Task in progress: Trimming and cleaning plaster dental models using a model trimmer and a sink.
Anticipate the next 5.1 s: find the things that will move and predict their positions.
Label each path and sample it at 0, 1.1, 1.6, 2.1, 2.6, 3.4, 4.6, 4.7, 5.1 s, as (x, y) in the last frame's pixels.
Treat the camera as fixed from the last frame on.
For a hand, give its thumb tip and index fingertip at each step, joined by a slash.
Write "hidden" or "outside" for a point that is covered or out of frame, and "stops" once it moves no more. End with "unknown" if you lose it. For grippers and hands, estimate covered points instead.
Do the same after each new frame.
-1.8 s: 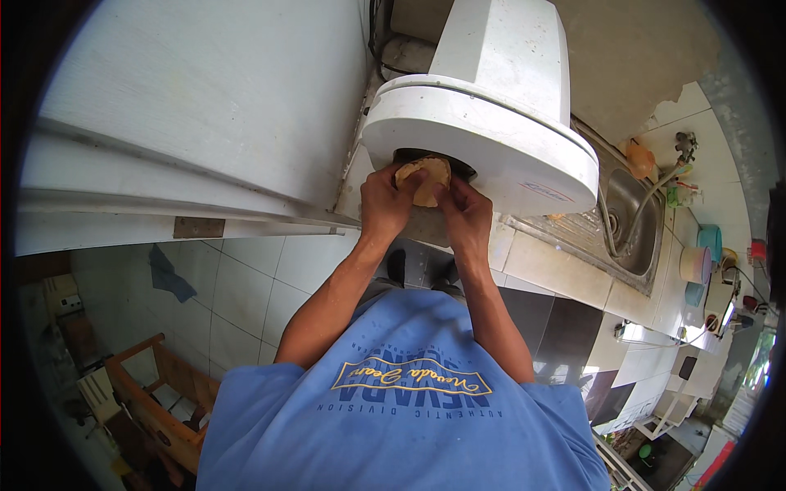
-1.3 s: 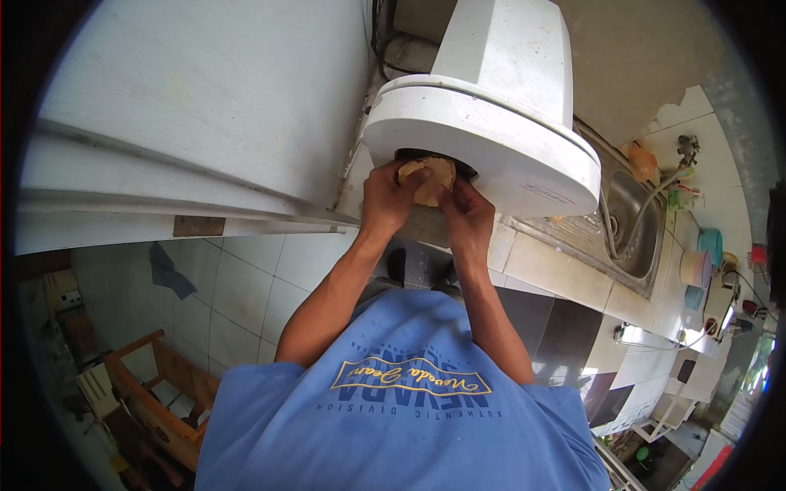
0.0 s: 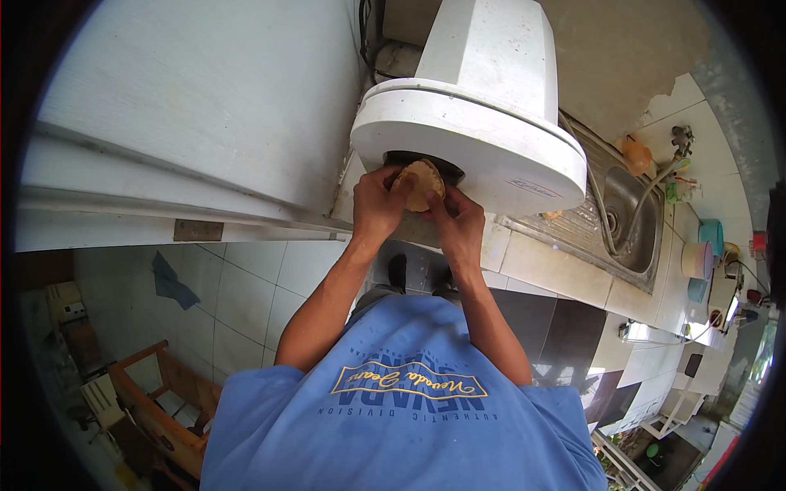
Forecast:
rounded tan plaster dental model: (419, 184) (422, 189) (420, 194) (420, 197) (409, 201) (406, 194) (422, 183) stops
left hand: (412, 177)/(409, 173) (393, 167)/(407, 174) (398, 181)/(407, 181) (389, 180)/(406, 185) (403, 195)/(402, 189) (399, 184)/(403, 179) (413, 168)/(416, 171) stops

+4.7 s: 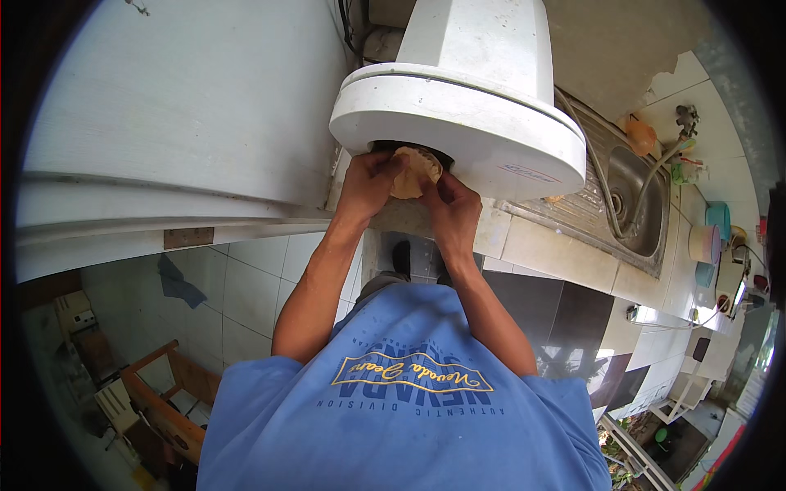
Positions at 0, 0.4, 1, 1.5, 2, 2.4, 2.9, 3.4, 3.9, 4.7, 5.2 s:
rounded tan plaster dental model: (415, 171) (414, 171) (408, 171) (407, 171) (405, 172) (406, 171) (404, 170) (404, 183) (416, 192) (416, 187) (418, 172)
left hand: (405, 158)/(409, 160) (404, 159)/(409, 158) (394, 161)/(402, 163) (395, 162)/(400, 163) (392, 166)/(396, 163) (393, 160)/(400, 161) (392, 158)/(402, 162) (399, 187)/(394, 166) (418, 197)/(394, 155) (397, 174)/(405, 171) (396, 159)/(415, 163)
right hand: (424, 178)/(427, 172) (425, 174)/(426, 169) (422, 165)/(428, 164) (422, 164)/(428, 162) (419, 161)/(425, 161) (425, 163)/(426, 164) (423, 159)/(425, 163) (426, 187)/(427, 172) (426, 199)/(437, 171) (428, 195)/(433, 173) (445, 171)/(429, 170)

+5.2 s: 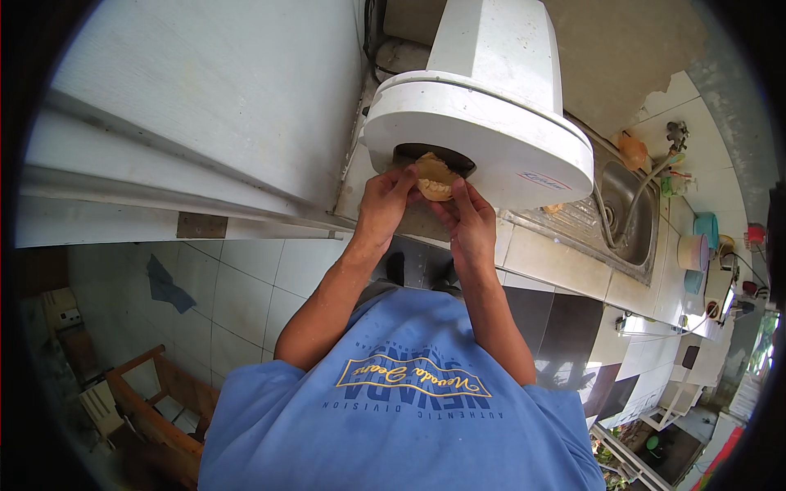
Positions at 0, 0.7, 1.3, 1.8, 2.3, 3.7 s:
left hand: (414, 164)/(430, 170) (416, 151)/(431, 166) (424, 196)/(423, 183) (416, 174)/(419, 172) (418, 165)/(425, 169) (421, 169)/(424, 168)
right hand: (461, 178)/(443, 177) (460, 177)/(444, 179) (448, 200)/(455, 185) (440, 186)/(438, 180) stops

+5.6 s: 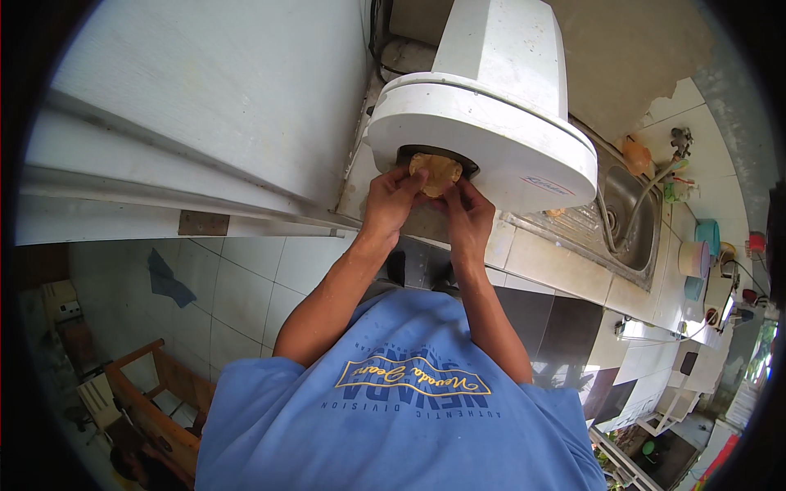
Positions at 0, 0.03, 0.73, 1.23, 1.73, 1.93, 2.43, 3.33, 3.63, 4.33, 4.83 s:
rounded tan plaster dental model: (436, 173) (436, 173) (435, 172) (429, 172) (425, 172) (427, 171) (430, 170) (424, 170) (428, 181) (499, 247) (573, 241)
left hand: (425, 170)/(431, 170) (425, 170)/(431, 170) (426, 169)/(431, 168) (421, 172)/(424, 166) (415, 171)/(420, 169) (417, 169)/(422, 167) (420, 167)/(427, 166) (416, 171)/(420, 164) (413, 193)/(412, 167) (480, 247)/(482, 225) (549, 154)/(544, 115)
right hand: (448, 183)/(446, 175) (448, 183)/(446, 175) (450, 183)/(446, 175) (444, 179)/(442, 170) (440, 177)/(439, 168) (443, 177)/(440, 168) (446, 177)/(443, 171) (441, 177)/(439, 168) (446, 194)/(451, 171) (503, 257)/(511, 228) (555, 252)/(577, 228)

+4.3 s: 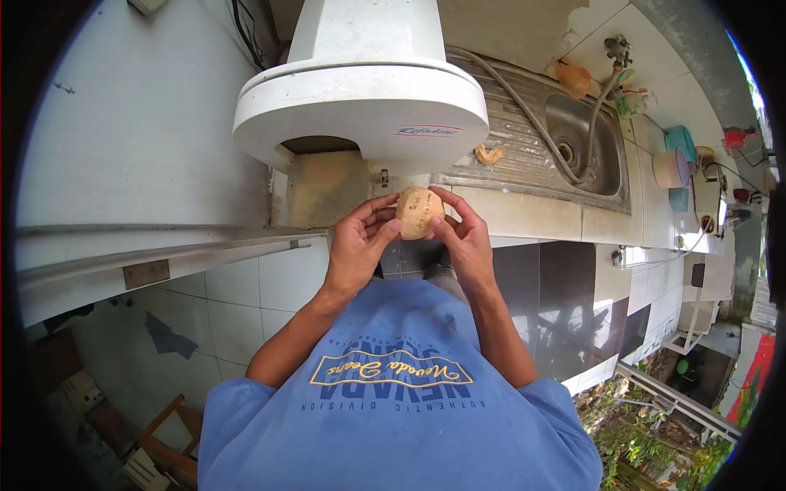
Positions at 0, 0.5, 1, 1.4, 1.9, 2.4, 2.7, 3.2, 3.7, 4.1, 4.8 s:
rounded tan plaster dental model: (419, 212) (525, 184) (536, 169) stops
horseshoe-shaped plaster dental model: (490, 157) (490, 157) (490, 157) (490, 157) (490, 157) (490, 157) (490, 157) (490, 157) (477, 156) (465, 157) (557, 106)
grey water hose: (553, 149) (553, 149) (553, 149) (533, 136) (536, 136) (561, 140) (553, 151) (554, 143) stops
metal tap handle: (628, 61) (628, 61) (628, 61) (628, 61) (628, 61) (628, 61) (628, 61) (628, 61) (620, 41) (619, 41) (627, 61)
left hand: (399, 218)/(399, 195) (389, 97)/(379, 60) (258, 65)/(262, 91) (257, 62)/(263, 87) (195, 56)/(204, 70) (116, 244)/(84, 145) (529, 183)/(511, 152) (478, 175)/(462, 157) (479, 164)/(447, 145) (455, 159)/(441, 152) (556, 105)/(548, 98)
right hand: (427, 221)/(432, 189) (506, 201)/(524, 169) (550, 156)/(562, 131) (600, 82)/(611, 84) (600, 73)/(594, 81) (587, 73)/(590, 83) (558, 105)/(565, 94) (616, 60)/(614, 64) (611, 37)/(614, 38) (612, 38)/(613, 35) (584, 88)/(577, 85)

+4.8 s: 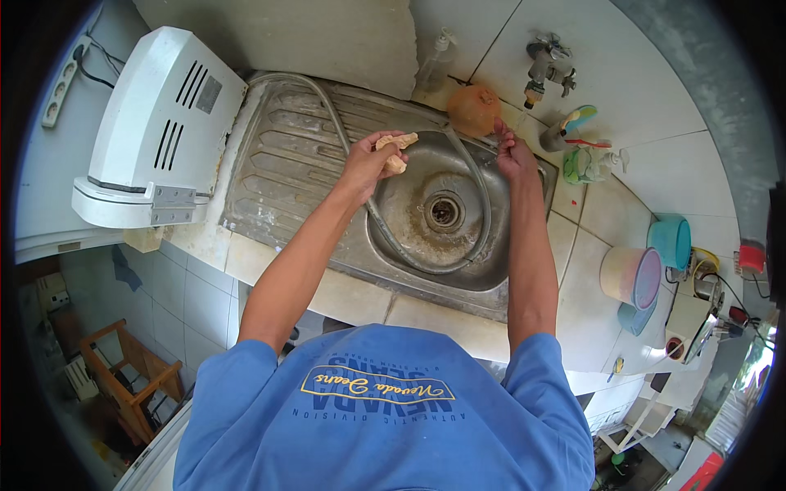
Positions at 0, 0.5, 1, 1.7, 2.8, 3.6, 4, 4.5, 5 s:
rounded tan plaster dental model: (318, 233) (318, 233) (318, 233) (318, 233) (499, 146) (507, 143) (507, 143) (500, 141) (497, 157)
horseshoe-shaped plaster dental model: (395, 150) (514, 136) (506, 131) hidden (478, 167) stops
red toothbrush: (587, 144) (587, 144) (587, 144) (587, 144) (587, 144) (591, 144) (589, 139) (577, 139) (517, 151)
left hand: (402, 147)/(404, 135) (506, 115)/(518, 125) (511, 116)/(513, 129) (503, 123)/(492, 121) (487, 148)/(486, 148) (493, 133)/(504, 133) (485, 125)/(502, 127) (495, 142)/(495, 138) (494, 170)/(493, 139)
right hand: (513, 126)/(502, 120) (526, 134)/(518, 126) (512, 142)/(509, 133) (343, 243)/(340, 221) (492, 149)/(488, 149) (576, 143)/(580, 148) (581, 138)/(582, 141) (561, 153)/(562, 148) (518, 165)/(519, 158)

